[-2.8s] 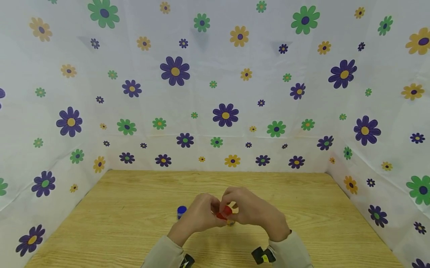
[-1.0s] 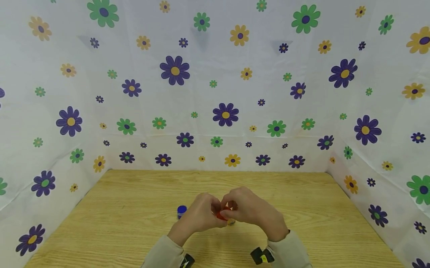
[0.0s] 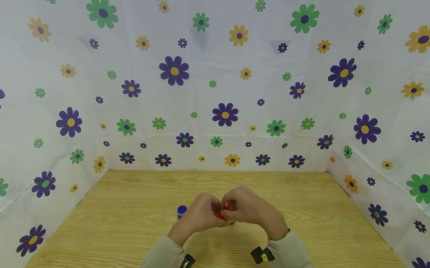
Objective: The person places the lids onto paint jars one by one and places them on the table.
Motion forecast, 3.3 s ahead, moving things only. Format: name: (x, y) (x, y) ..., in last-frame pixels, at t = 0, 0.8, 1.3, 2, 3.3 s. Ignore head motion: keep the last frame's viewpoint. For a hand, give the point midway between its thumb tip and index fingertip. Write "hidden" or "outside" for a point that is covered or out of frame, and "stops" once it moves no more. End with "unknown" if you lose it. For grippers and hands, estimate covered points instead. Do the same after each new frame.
small red paint jar: (220, 215) (220, 215) (220, 215) (211, 219) (210, 223)
red jar lid: (226, 210) (226, 211) (226, 209) (211, 215) (210, 217)
left hand: (221, 214) (220, 213) (220, 214) (207, 216) (206, 219)
right hand: (215, 208) (216, 212) (215, 210) (219, 197) (222, 199)

